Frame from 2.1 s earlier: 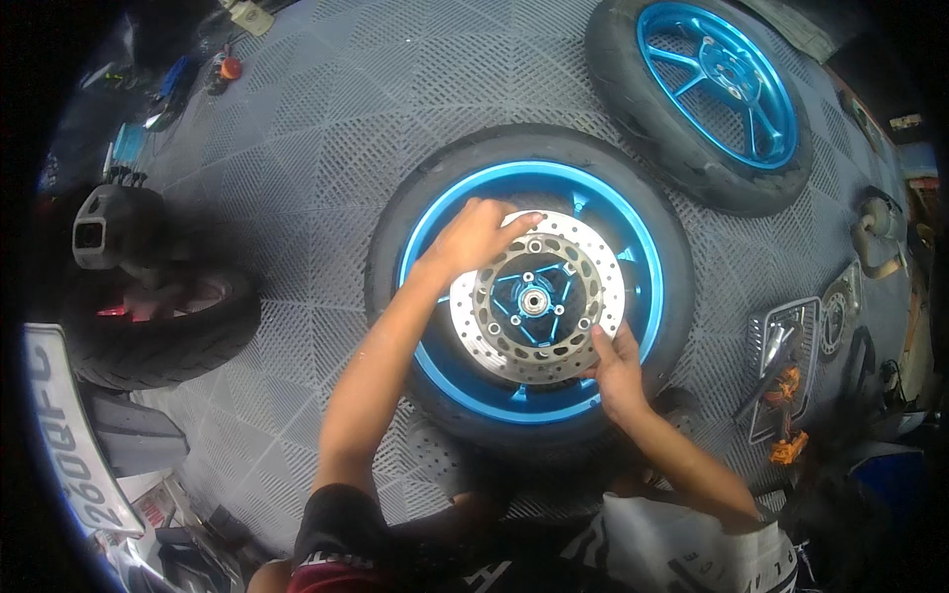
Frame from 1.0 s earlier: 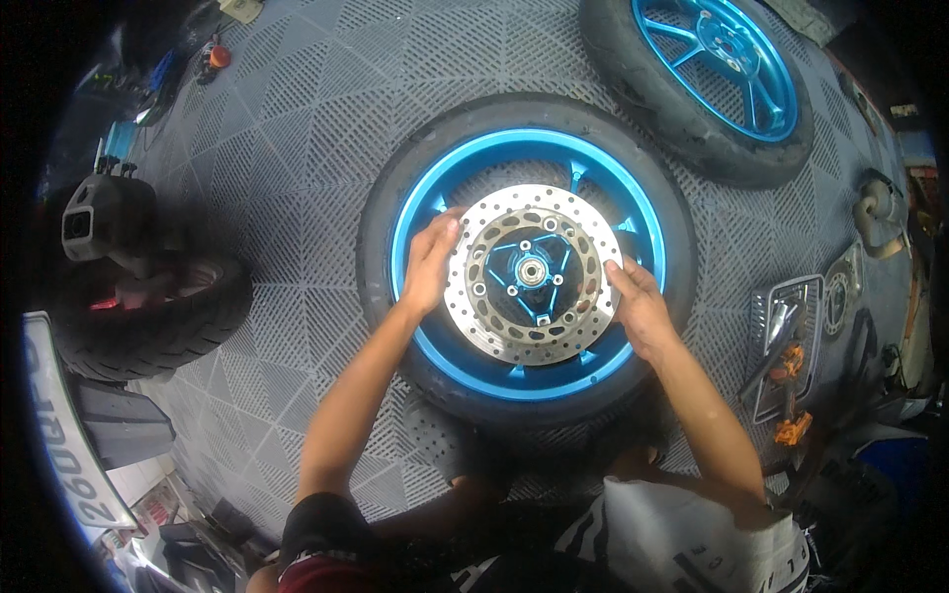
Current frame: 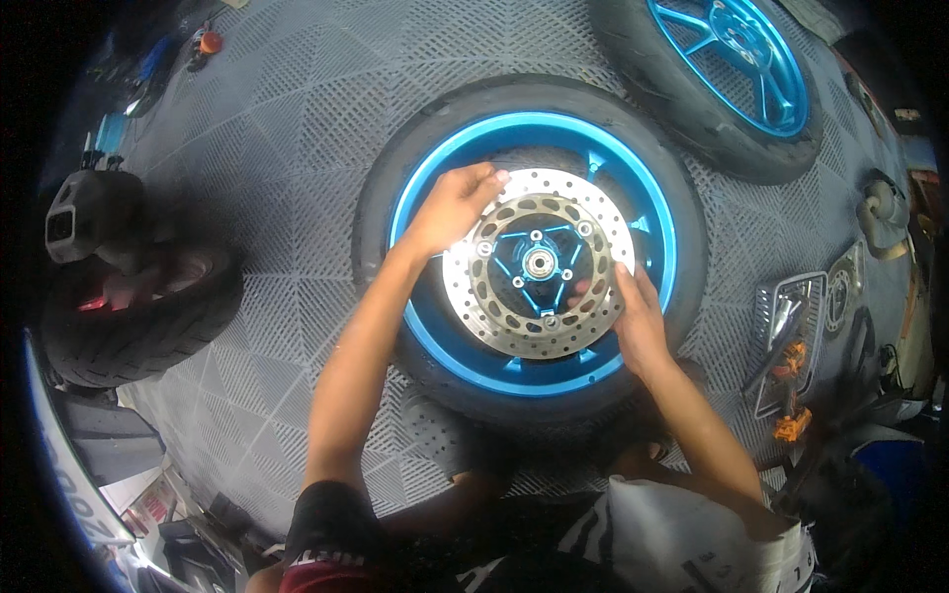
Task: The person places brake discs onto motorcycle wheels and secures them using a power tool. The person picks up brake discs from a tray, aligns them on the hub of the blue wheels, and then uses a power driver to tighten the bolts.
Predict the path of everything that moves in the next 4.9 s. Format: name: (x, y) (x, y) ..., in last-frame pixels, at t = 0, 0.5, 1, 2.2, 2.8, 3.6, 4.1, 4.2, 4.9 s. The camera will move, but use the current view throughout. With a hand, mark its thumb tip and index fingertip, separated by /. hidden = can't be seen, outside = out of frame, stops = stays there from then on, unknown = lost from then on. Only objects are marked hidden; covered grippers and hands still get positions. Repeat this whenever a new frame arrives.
silver drilled brake disc: (841, 296) (841, 296) (858, 310) (881, 282) (881, 233) (831, 268) (829, 262) (823, 261) (744, 106)
left hand: (505, 174)/(494, 201) (507, 182)/(507, 197) (584, 91)/(561, 110) (773, 205)/(753, 194) (667, 75)/(757, 154) (703, 333)/(727, 306) (695, 344)/(717, 315) (692, 342)/(714, 314) (687, 248)/(646, 171)
right hand: (620, 264)/(597, 264) (623, 258)/(598, 250) (854, 303)/(849, 306) (921, 253)/(893, 269) (870, 176)/(821, 182) (869, 249)/(815, 178) (872, 270)/(820, 183) (870, 271)/(817, 182) (846, 225)/(778, 165)

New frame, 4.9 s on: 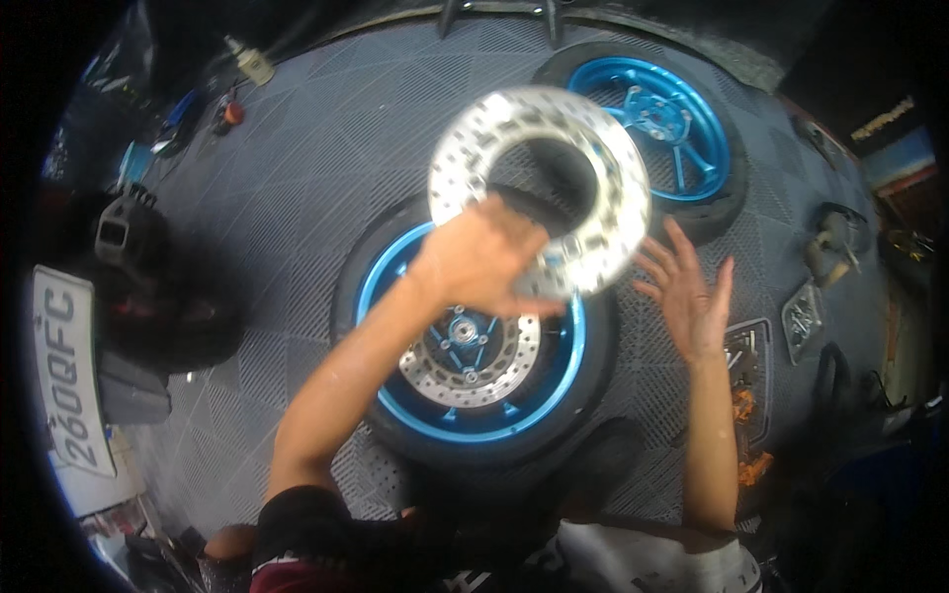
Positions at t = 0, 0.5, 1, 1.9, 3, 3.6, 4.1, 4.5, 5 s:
silver drilled brake disc: (540, 193) (322, 149) (354, 174) (409, 100) (297, 338) (322, 401) stops
metal tray of bolts: (802, 320) (802, 320) (802, 320) hidden (787, 286) (356, 163) (331, 223) (325, 231) (323, 226)
left hand: (555, 307)/(519, 253) (367, 157)/(334, 180) (382, 208)/(345, 212) (406, 186)/(375, 158) (340, 359)/(319, 361) (366, 431)/(341, 425) (376, 438)/(354, 434) (373, 441)/(354, 439) (365, 432)/(347, 434)
right hand: (736, 259)/(667, 225) (760, 314)/(763, 306) (800, 376)/(791, 385) (792, 373)/(789, 366) (786, 367)/(785, 353) (422, 151)/(440, 138) (366, 195)/(369, 197) (368, 199)/(374, 195) (526, 322)/(550, 321)

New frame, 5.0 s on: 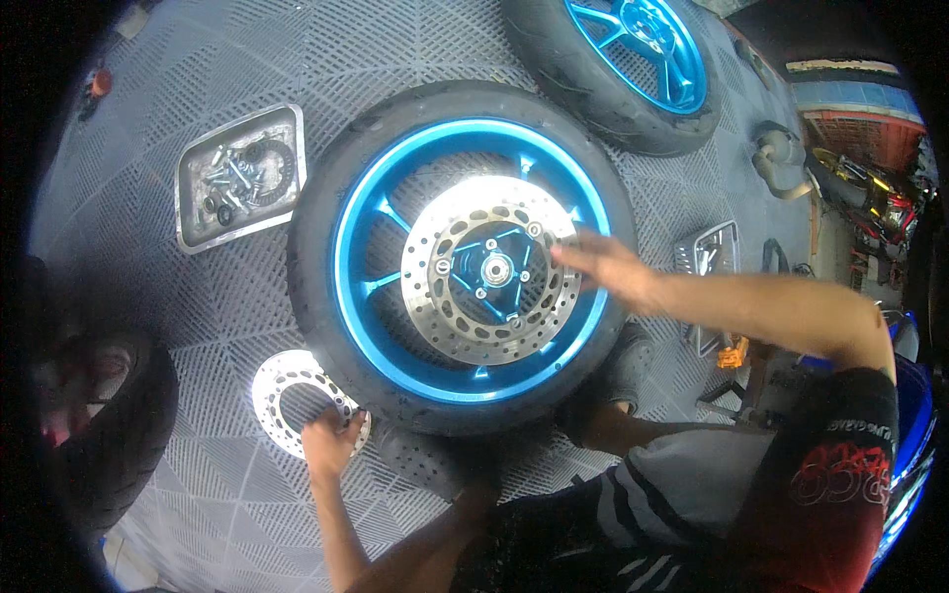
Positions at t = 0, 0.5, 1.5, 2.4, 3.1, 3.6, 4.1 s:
silver drilled brake disc: (491, 270) (583, 190) (645, 29) stops
silver drilled brake disc: (308, 406) (314, 404) hidden hidden (350, 336) stops
left hand: (360, 418)/(338, 429) (355, 413)/(339, 421) (601, 6)/(573, 8) (606, 14)/outside (594, 10)/(582, 5) (602, 16)/(588, 16) (600, 15)/(587, 19)
right hand: (554, 243)/(566, 237) (654, 169)/(629, 167) (677, 49)/(663, 42) (672, 46)/(655, 43) (677, 51)/(659, 45) (673, 50)/(656, 51) (677, 50)/(660, 59)

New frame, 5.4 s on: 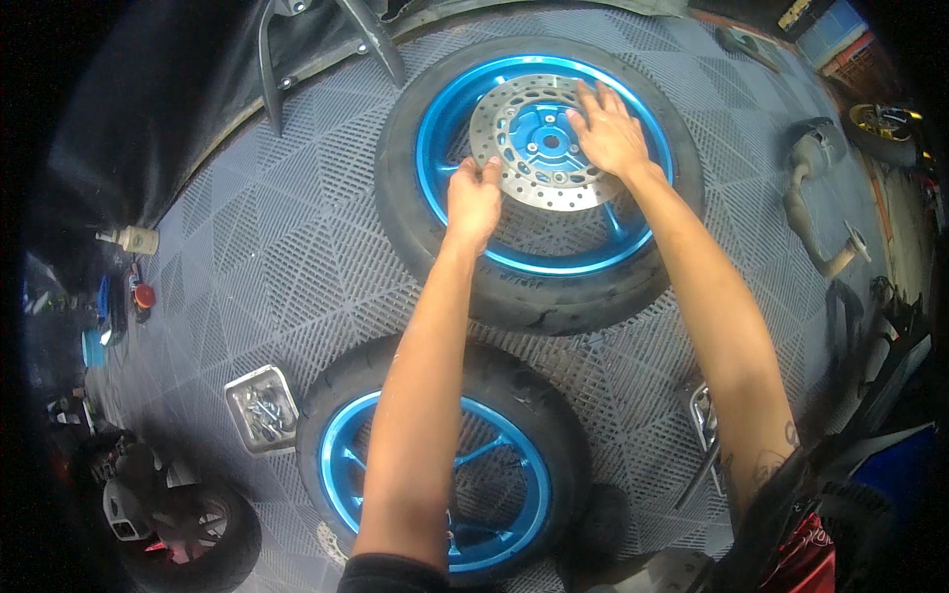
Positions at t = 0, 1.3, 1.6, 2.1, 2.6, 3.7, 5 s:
silver drilled brake disc: (550, 142) (551, 143) (549, 145) (544, 144) (553, 144) (549, 146) (529, 157)
left hand: (494, 159)/(495, 160) (479, 105)/(481, 115) (480, 105)/(475, 112) (501, 88)/(480, 127) (505, 83)/(478, 114) (501, 87)/(488, 121) (494, 378)/(479, 338)
right hand: (570, 109)/(582, 79) (610, 102)/(596, 111) (603, 102)/(591, 118) (603, 106)/(595, 122) (601, 103)/(594, 117) (602, 104)/(589, 121) (615, 96)/(621, 106)

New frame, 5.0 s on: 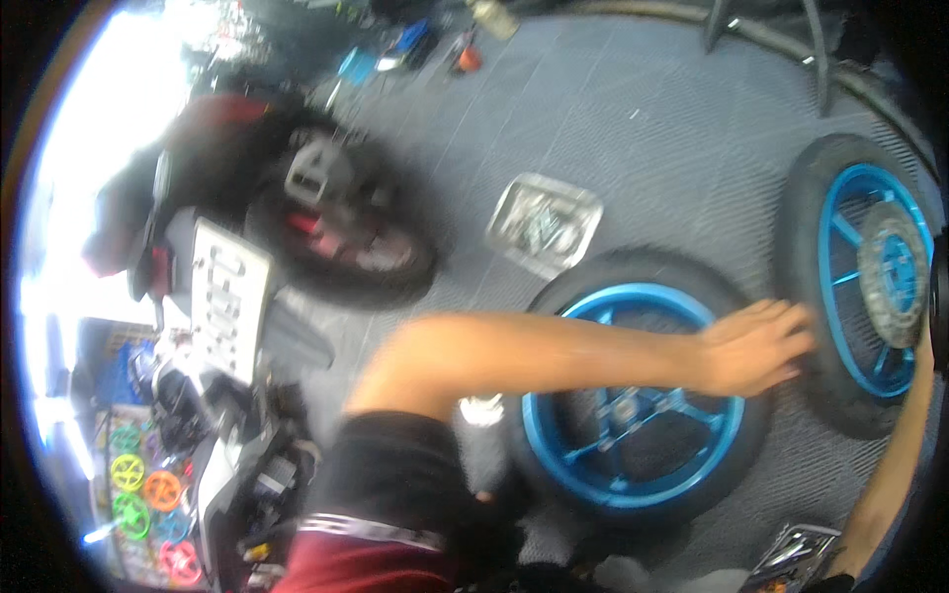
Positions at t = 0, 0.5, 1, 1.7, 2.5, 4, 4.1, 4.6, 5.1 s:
silver drilled brake disc: (482, 406) (477, 378) (441, 397) (415, 391) (598, 407) (612, 397) stops
left hand: (780, 374)/(801, 341) (483, 362)/(477, 337) (458, 373)/(458, 360) (424, 372)/(436, 357) (582, 370)/(582, 366) (589, 366)/(595, 364) (585, 371)/(590, 370) (579, 382)/(584, 382) (579, 378)/(583, 366)
right hand: (925, 281)/(921, 290) (780, 262)/(797, 224) (618, 314)/(621, 285) (545, 380)/(542, 370) (680, 414)/(680, 415) (687, 407)/(687, 408) (687, 402)/(688, 403) (688, 412)/(682, 412) (678, 417)/(700, 410)

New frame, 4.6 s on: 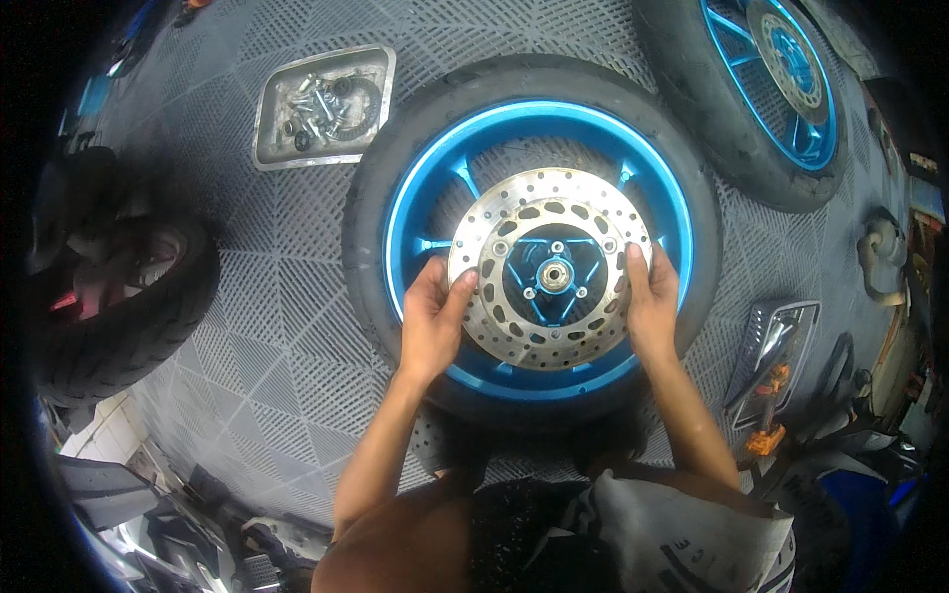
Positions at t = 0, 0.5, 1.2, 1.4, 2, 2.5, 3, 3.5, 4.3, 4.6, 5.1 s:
silver drilled brake disc: (550, 268) (550, 267) (555, 260) (553, 264) (552, 267) (551, 268) (551, 268) (553, 266) (550, 267) (551, 274) (553, 288)
left hand: (473, 272)/(477, 269) (472, 267)/(466, 249) (497, 238)/(484, 235) (491, 247)/(477, 245) (495, 241)/(486, 241) (488, 240)/(483, 241) (492, 240)/(483, 242) (497, 236)/(486, 231) (476, 229)/(475, 253) (475, 245)/(475, 261) (476, 264)/(466, 284)
right hand: (632, 244)/(619, 248) (632, 254)/(649, 236) (470, 399)/(473, 283) (463, 376)/(452, 291) (621, 225)/(626, 227) (617, 224)/(622, 225) (619, 223)/(624, 226) (624, 224)/(626, 227) (626, 232)/(632, 255) (621, 248)/(633, 261) (612, 278)/(631, 270)

